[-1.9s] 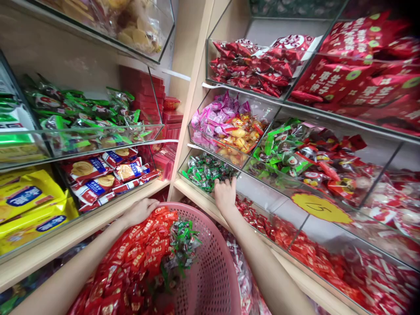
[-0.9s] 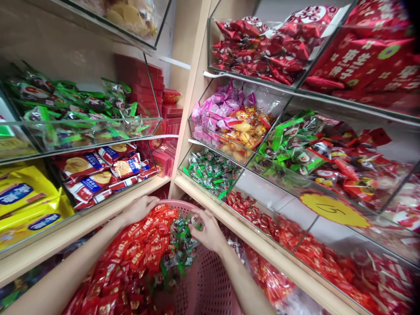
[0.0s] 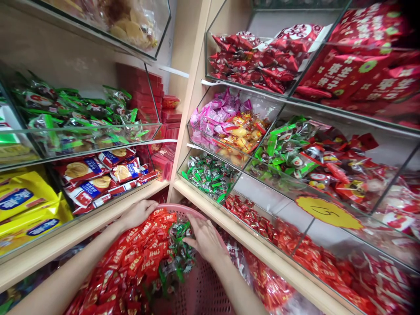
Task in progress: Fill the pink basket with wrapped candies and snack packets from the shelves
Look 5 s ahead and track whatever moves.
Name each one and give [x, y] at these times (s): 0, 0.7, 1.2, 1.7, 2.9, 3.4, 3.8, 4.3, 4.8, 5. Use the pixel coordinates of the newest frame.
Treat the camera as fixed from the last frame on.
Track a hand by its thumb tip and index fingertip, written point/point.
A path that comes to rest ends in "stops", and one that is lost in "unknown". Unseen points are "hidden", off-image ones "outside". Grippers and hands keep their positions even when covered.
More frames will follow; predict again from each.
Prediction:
green and clear wrapped candy: hidden hidden [208, 184] [190, 206] [182, 222] hidden hidden hidden hidden hidden
green and clear wrapped candy: hidden hidden hidden hidden hidden hidden [209, 176] [197, 220] [197, 225] [194, 227]
right hand: [185, 239]/[188, 214] [209, 191]/[209, 185] [211, 187]/[208, 189] [197, 205]/[195, 208] [186, 221]/[185, 221] [206, 183]/[207, 180] [209, 181]/[207, 182] [208, 220]/[207, 224] [205, 225]/[204, 227] [202, 226]/[200, 225]

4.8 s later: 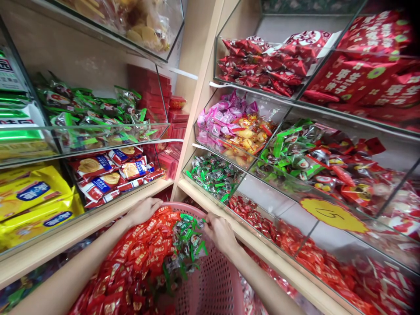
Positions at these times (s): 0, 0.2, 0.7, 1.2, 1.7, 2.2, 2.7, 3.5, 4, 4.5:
green and clear wrapped candy: [200, 223] [198, 225] [191, 215] [188, 214] [190, 216] [190, 216] [190, 216] hidden hidden hidden
green and clear wrapped candy: hidden hidden hidden hidden hidden hidden [203, 201] [199, 228] [195, 227] hidden
right hand: [208, 224]/[207, 226] [205, 225]/[204, 223] [201, 216]/[198, 218] [199, 215]/[199, 211] [225, 190]/[223, 194] [225, 189]/[222, 193] [210, 199]/[209, 201] [204, 227]/[203, 229] [200, 233]/[197, 233] [210, 193]/[210, 195]

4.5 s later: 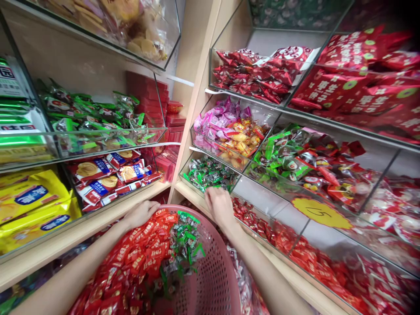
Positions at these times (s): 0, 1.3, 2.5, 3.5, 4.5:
green and clear wrapped candy: hidden [189, 216] [182, 224] hidden hidden
green and clear wrapped candy: hidden hidden hidden [212, 189] [194, 238]
right hand: [207, 195]/[207, 197] [202, 211]/[199, 215] [182, 229]/[186, 225] [213, 186]/[215, 184] [199, 244]/[196, 238]

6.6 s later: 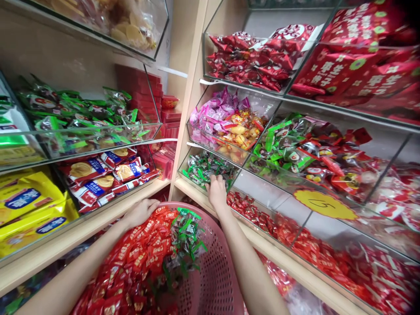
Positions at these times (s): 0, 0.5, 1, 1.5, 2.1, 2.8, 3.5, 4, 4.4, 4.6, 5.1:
pink perforated plastic basket: [167, 267] [166, 268] [167, 269] [167, 268] [167, 269] [168, 266] [167, 269] [166, 272] [166, 272] [165, 272] [166, 275]
green and clear wrapped candy: hidden [210, 181] [206, 222] [197, 227] [197, 229] hidden hidden hidden hidden hidden hidden
green and clear wrapped candy: hidden hidden hidden hidden hidden hidden [206, 180] [202, 202] [203, 244] [198, 240] hidden
right hand: [208, 184]/[208, 178] [210, 183]/[211, 173] [208, 226]/[206, 213] [201, 231]/[197, 225] [203, 231]/[199, 226] [205, 198]/[203, 197] [205, 185]/[208, 181] [206, 209]/[203, 201] [211, 253]/[204, 248] [210, 249]/[202, 246] [204, 291]/[201, 283]

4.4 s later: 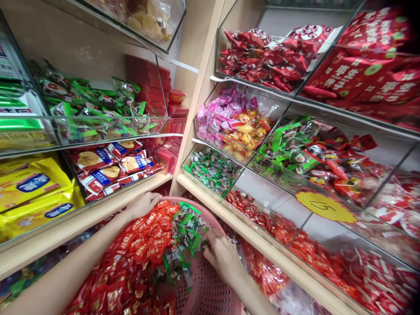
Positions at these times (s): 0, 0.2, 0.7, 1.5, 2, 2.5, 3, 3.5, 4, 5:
right hand: [210, 246]/[204, 241] [209, 243]/[202, 240] [202, 283]/[199, 275] [197, 281]/[195, 281] [187, 310]/[183, 284] [197, 288]/[195, 291] [205, 296]/[195, 273] [193, 309]/[189, 301] [192, 291]/[189, 287] [206, 178]/[205, 181]

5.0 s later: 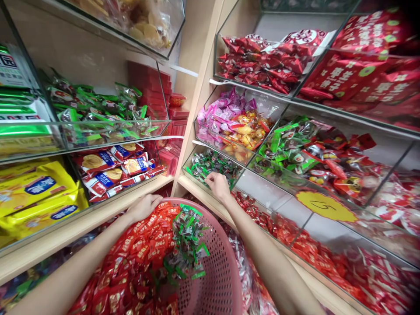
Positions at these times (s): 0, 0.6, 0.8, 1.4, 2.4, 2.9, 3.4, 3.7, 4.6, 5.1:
green and clear wrapped candy: [203, 177] [206, 233] [207, 241] [201, 239] hidden hidden hidden hidden hidden hidden
green and clear wrapped candy: hidden hidden hidden hidden hidden hidden hidden [224, 177] [208, 233] [202, 232]
right hand: [207, 179]/[206, 182] [218, 239]/[216, 243] [215, 247]/[214, 253] [211, 243]/[208, 247] [223, 183]/[221, 187] [223, 183]/[221, 185] [224, 183]/[222, 187] [226, 183]/[224, 185] [219, 243]/[215, 249] [213, 240]/[207, 242]

